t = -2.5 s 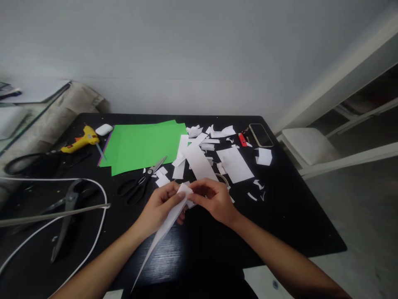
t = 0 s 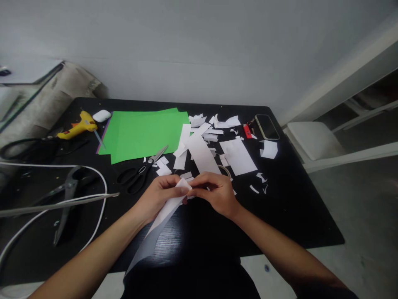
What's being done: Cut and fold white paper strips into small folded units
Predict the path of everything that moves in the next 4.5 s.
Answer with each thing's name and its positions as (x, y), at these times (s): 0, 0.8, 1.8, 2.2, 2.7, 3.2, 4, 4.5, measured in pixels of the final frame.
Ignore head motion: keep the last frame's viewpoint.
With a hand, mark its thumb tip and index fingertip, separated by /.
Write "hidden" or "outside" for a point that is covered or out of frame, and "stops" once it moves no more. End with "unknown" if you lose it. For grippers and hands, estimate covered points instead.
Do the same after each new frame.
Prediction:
long folded white paper strip: (159, 223) (158, 223) (160, 226) (166, 218) (170, 219) (175, 197) (179, 173) (198, 215)
left hand: (189, 190)/(187, 191) (188, 193)/(185, 194) (186, 182)/(184, 194) (184, 179)/(184, 188) (188, 182)/(183, 192) (187, 184)/(181, 195) (162, 159)/(158, 156) (192, 189)/(183, 177)
right hand: (187, 194)/(190, 186) (186, 196)/(189, 190) (189, 189)/(192, 192) (192, 185)/(194, 189) (187, 186)/(193, 194) (203, 167)/(205, 177) (201, 186)/(198, 186) (186, 183)/(188, 184)

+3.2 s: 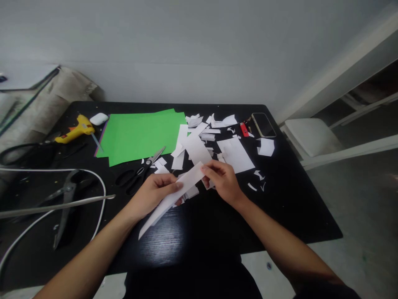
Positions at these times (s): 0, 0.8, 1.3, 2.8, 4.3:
long folded white paper strip: (173, 197) (176, 173) (196, 214) (204, 216) (203, 217)
left hand: (184, 184)/(180, 195) (159, 159)/(156, 157) (189, 189)/(181, 177) (187, 191)/(187, 182) (187, 189)/(187, 182)
right hand: (199, 166)/(202, 177) (198, 186)/(196, 185) (184, 183)/(185, 183) (186, 186)/(186, 178) (185, 187)/(186, 178)

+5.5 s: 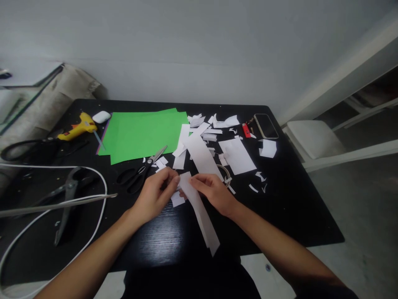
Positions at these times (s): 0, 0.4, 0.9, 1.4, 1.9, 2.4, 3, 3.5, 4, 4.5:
long folded white paper strip: (201, 212) (202, 208) (202, 203) (203, 204) (202, 204) (193, 198) (191, 217) (183, 225) (180, 226) (186, 221)
left hand: (178, 178)/(176, 186) (178, 177)/(176, 184) (174, 174)/(173, 181) (175, 173)/(173, 180) (175, 173)/(173, 181) (172, 168)/(170, 180) (177, 200)/(175, 208) (173, 215)/(169, 224) (172, 216)/(162, 228) (182, 241)/(185, 219)
right hand: (187, 179)/(183, 186) (185, 181)/(186, 186) (186, 178)/(181, 188) (185, 179)/(182, 188) (184, 180)/(181, 192) (183, 185)/(180, 197) (176, 209)/(182, 220) (177, 227)/(185, 234) (179, 224)/(189, 231) (190, 215)/(192, 214)

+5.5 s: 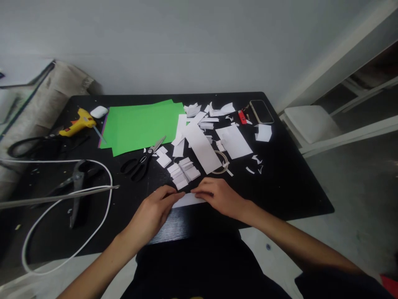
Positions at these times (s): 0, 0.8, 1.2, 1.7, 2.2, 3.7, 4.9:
left hand: (174, 200)/(186, 194) (171, 217)/(186, 201) (182, 217)/(187, 200) (189, 218)/(194, 200) (165, 226)/(169, 207) (174, 216)/(178, 203) (177, 226)/(180, 206)
right hand: (196, 195)/(189, 193) (200, 204)/(188, 202) (226, 208)/(212, 199) (204, 209)/(191, 203) (203, 208)/(192, 204) (207, 211)/(197, 204) (194, 222)/(190, 199)

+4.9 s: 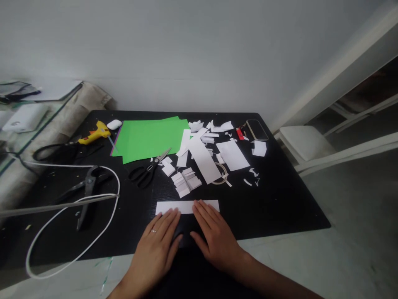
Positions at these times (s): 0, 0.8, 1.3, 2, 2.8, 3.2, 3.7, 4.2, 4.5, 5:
long folded white paper strip: (187, 207) (186, 212) (187, 247) (191, 199) (193, 216) (194, 219) (197, 220) (190, 213) (173, 207) (182, 210)
left hand: (178, 233)/(182, 213) (145, 220)/(150, 206) (163, 203)/(167, 202) (190, 198)/(188, 206) (195, 207)/(187, 219) (194, 211)/(187, 223) (189, 192)/(188, 195) (170, 186)/(170, 193) (145, 185)/(145, 191) (164, 203)/(163, 201)
right hand: (195, 230)/(191, 207) (200, 218)/(193, 216) (201, 243)/(198, 239) (195, 200)/(196, 202) (199, 187)/(196, 196) (209, 178)/(205, 178) (187, 192)/(188, 198) (188, 204)/(189, 209) (208, 214)/(208, 219) (200, 212)/(193, 213)

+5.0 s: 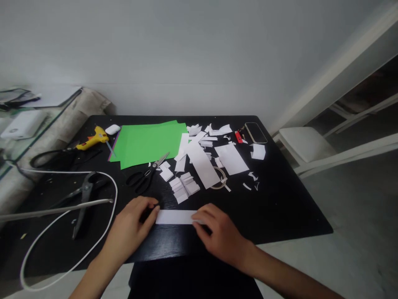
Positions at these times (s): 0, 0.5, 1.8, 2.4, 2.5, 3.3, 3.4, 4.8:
long folded white paper strip: (180, 217) (185, 217) (193, 219) (192, 219) (190, 219) (177, 218) (170, 218) (188, 216)
left hand: (161, 210)/(161, 208) (177, 228)/(184, 211) (181, 225)/(185, 208) (186, 209)/(182, 215) (182, 209)/(178, 216) (158, 210)/(153, 218) (158, 210)/(153, 218) (180, 212)/(175, 223)
right hand: (198, 219)/(191, 220) (188, 213)/(185, 215) (218, 204)/(218, 209) (201, 214)/(201, 220) (200, 214)/(200, 219) (181, 214)/(181, 218) (175, 214)/(176, 217) (196, 211)/(197, 218)

